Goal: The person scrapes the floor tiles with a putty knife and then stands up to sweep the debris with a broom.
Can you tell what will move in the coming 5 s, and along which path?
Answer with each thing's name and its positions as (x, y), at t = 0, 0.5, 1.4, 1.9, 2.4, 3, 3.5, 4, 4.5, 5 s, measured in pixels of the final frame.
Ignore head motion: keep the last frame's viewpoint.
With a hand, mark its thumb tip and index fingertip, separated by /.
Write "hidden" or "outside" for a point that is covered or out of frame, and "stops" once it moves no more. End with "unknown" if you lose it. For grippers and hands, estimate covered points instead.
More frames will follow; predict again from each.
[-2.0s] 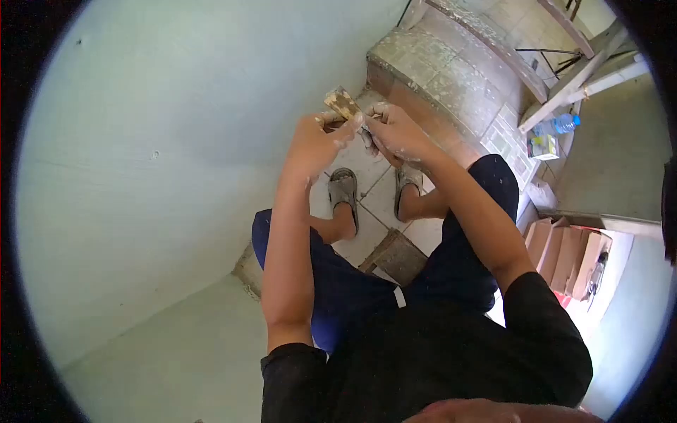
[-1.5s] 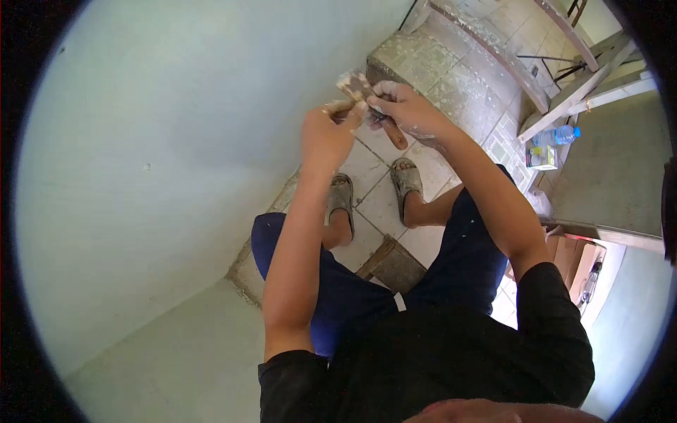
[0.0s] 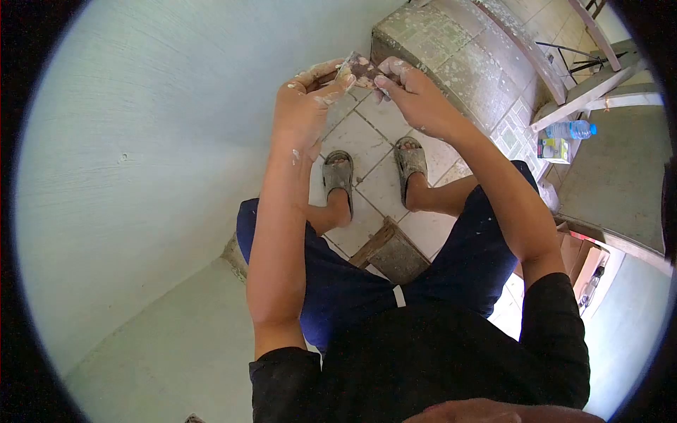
putty knife with wooden handle: (373, 77) (372, 79) (374, 80) (361, 85) (363, 82) (360, 81) (361, 78) (378, 97) (369, 139) (337, 131)
left hand: (353, 78)/(343, 67) (355, 82)/(344, 70) (332, 103)/(325, 96) (348, 92)/(333, 91) (331, 77)/(324, 85) (332, 69)/(325, 80) (336, 82)/(328, 90) (317, 103)/(317, 103) (307, 119)/(299, 119) (324, 129)/(314, 133)
right hand: (380, 83)/(382, 87) (379, 81)/(384, 87) (383, 82)/(388, 88) (369, 86)/(377, 92) (369, 81)/(375, 85) (367, 81)/(377, 86) (368, 81)/(377, 85) (375, 98)/(384, 104) (364, 147)/(369, 146) (335, 120)/(334, 127)

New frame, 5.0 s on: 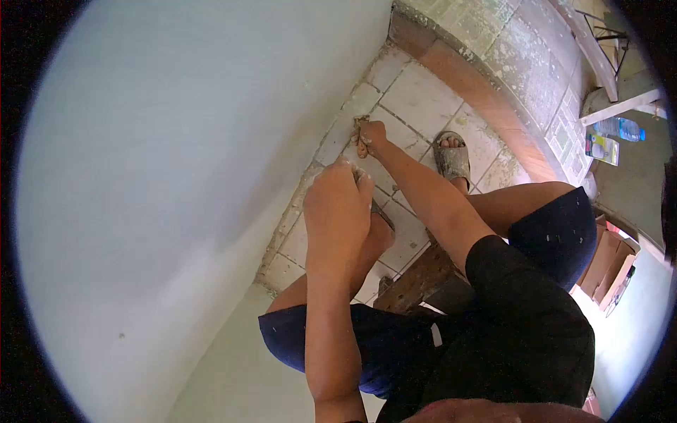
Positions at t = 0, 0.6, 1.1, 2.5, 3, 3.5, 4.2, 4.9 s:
putty knife with wooden handle: (362, 135) (364, 126) (367, 124) (376, 111) (360, 123) (361, 130) (356, 113) (350, 136)
left hand: (366, 182)/(351, 186) (376, 169)/(363, 171) (374, 179)/(363, 176) (365, 182)/(369, 174) (370, 180)/(369, 178) (375, 182)/(365, 179) (374, 189)/(361, 186) (373, 198)/(366, 192)
right hand: (357, 122)/(357, 131) (362, 112)/(364, 120) (362, 114)/(363, 122) (370, 99)/(371, 110) (359, 105)/(360, 117) (357, 112)/(358, 123) (358, 101)/(357, 113) (348, 124)/(344, 130)

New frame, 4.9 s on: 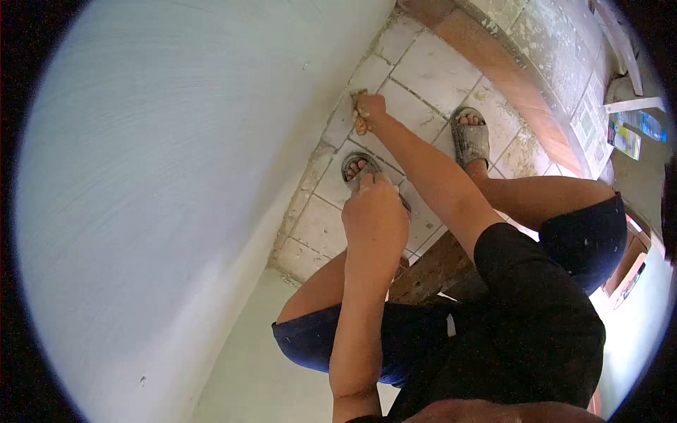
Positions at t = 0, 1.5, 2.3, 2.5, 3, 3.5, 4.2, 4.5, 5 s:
putty knife with wooden handle: (360, 112) (427, 136) (408, 156) (422, 172) (406, 157) (413, 186) (442, 218) (432, 200) (376, 145)
left hand: (393, 195)/(385, 187) (444, 202)/(422, 207) (433, 260)/(426, 255) (443, 275)/(438, 267) (430, 248)/(414, 249) (396, 206)/(377, 211) (424, 260)/(412, 259) (424, 216)/(422, 228) (391, 166)/(392, 168)
right hand: (357, 100)/(353, 106) (415, 115)/(419, 125) (405, 147)/(412, 163) (412, 152)/(417, 164) (399, 147)/(402, 157) (406, 180)/(410, 181) (432, 214)/(439, 215) (422, 193)/(424, 198) (373, 145)/(381, 146)

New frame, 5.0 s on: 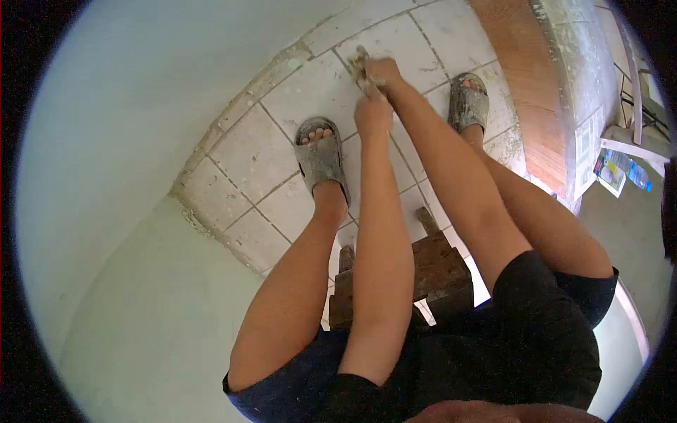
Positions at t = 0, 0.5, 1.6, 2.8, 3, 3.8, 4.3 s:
putty knife with wooden handle: (361, 72) (356, 65) (377, 81) (363, 82) (362, 74) (396, 153) (354, 96)
left hand: (378, 91)/(373, 99) (370, 80)/(379, 97) (345, 94)/(321, 98) (350, 123)/(299, 100) (350, 123)/(298, 101) unknown
right hand: (358, 69)/(365, 77) (348, 67)/(355, 71) (370, 66)/(369, 75) (349, 67)/(354, 76) (350, 61)/(357, 78) (388, 133)/(391, 145) (344, 85)/(357, 99)

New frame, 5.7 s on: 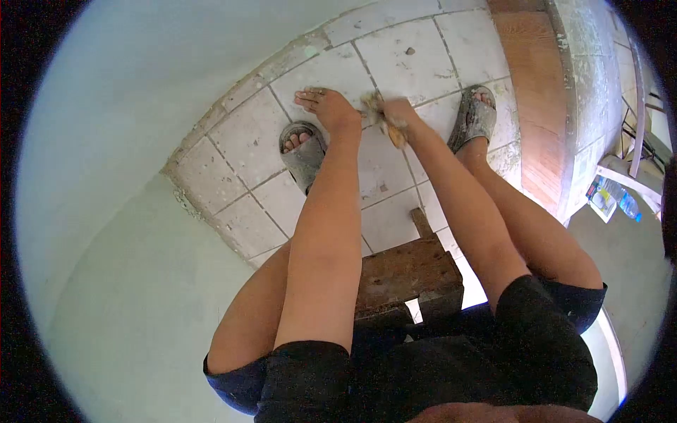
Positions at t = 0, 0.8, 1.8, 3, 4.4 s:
putty knife with wooden handle: (383, 118) (362, 114) (354, 117) (343, 88) (347, 66)
left hand: (346, 108)/(309, 88) (326, 127)/(282, 117) (324, 127)/(278, 115) (324, 126)/(279, 112) (328, 127)/(287, 115)
right hand: (368, 98)/(375, 114) (365, 133)/(365, 124) (355, 126)/(357, 123) (345, 98)/(345, 87) (350, 82)/(350, 77)

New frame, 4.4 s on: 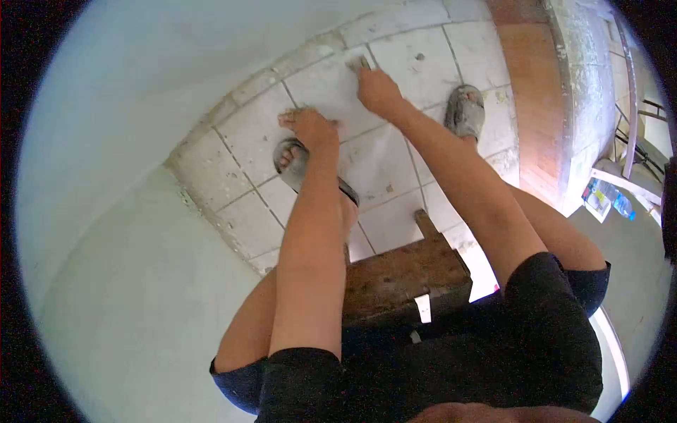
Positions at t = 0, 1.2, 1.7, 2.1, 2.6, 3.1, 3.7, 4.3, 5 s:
putty knife with wooden handle: (362, 68) (355, 62) (340, 62) (334, 96) (314, 71) (332, 72) (337, 56) stops
left hand: (339, 126)/(299, 112) (336, 127)/(293, 112) (336, 126)/(296, 113) (316, 115)/(294, 110) (299, 126)/(253, 125) stops
right hand: (364, 82)/(364, 78) (359, 81)/(359, 75) (341, 81)/(343, 78) (340, 117)/(341, 113) (318, 96)/(317, 89) (334, 84)/(334, 80) (350, 70)/(349, 67) (349, 64)/(348, 60) (347, 68)/(348, 66)

